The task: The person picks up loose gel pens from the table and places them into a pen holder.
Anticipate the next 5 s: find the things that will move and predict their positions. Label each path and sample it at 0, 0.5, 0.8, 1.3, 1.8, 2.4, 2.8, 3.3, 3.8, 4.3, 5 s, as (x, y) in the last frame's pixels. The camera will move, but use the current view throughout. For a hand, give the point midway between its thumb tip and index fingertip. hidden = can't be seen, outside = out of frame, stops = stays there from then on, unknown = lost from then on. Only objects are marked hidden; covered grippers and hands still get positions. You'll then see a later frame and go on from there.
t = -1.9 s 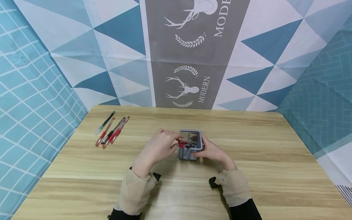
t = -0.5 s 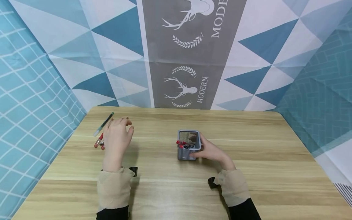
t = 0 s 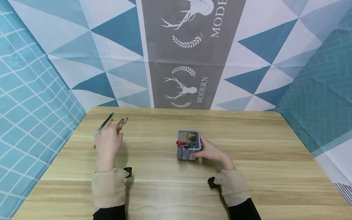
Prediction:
red gel pen: (119, 126) (119, 126) (119, 126) (119, 126) (113, 134) (111, 133) (106, 130) (112, 127) (127, 121) (153, 125) (166, 126)
left hand: (115, 132) (105, 142) (99, 144) (99, 149) (98, 152) (93, 139) (88, 127) (94, 118) (114, 114) (142, 115) (154, 122)

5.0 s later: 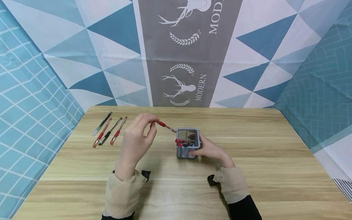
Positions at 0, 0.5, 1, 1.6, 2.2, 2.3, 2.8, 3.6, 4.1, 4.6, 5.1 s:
red gel pen: (163, 125) (173, 131) (179, 137) stops
left hand: (152, 121) (162, 129) (169, 134) (174, 137) (174, 139) (174, 138) (168, 132) (130, 126) (119, 140) (117, 144) (116, 146)

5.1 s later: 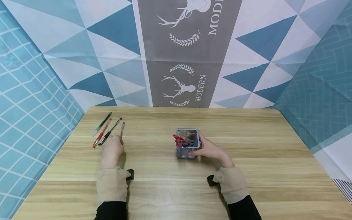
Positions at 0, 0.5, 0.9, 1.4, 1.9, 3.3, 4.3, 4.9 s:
red gel pen: (122, 134) (125, 136) (128, 137) (130, 130) (126, 130) (165, 124) (178, 135) (181, 141)
left hand: (115, 146) (114, 148) (116, 149) (119, 133) (119, 120) (156, 121) (173, 132) (178, 144)

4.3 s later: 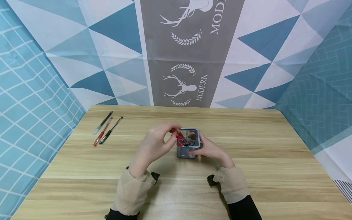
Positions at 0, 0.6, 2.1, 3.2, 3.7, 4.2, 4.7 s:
red gel pen: (179, 134) (182, 140) (183, 142) (181, 141) hidden hidden hidden
left hand: (175, 131) (179, 143) (182, 142) (138, 117) (126, 120) (107, 126) (103, 132)

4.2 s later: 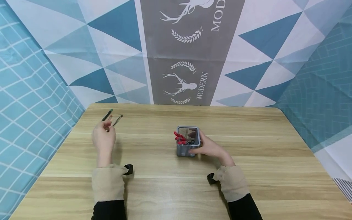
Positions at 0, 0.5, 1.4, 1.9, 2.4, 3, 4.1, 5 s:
black gel pen: (114, 125) (114, 125) (109, 131) (111, 131) (112, 130) (112, 126) (113, 139) (119, 132)
left hand: (106, 124) (102, 131) (101, 139) (100, 141) (100, 137) (97, 127) (96, 117) (105, 112)

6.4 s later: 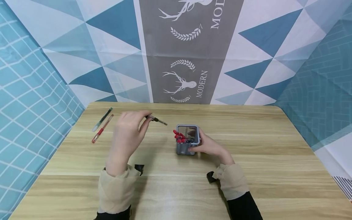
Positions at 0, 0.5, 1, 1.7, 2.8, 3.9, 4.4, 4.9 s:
black gel pen: (156, 119) (175, 126) (182, 134) (186, 138) stops
left hand: (147, 116) (165, 122) (175, 129) (180, 135) (161, 122) (103, 127) (97, 135) (99, 139)

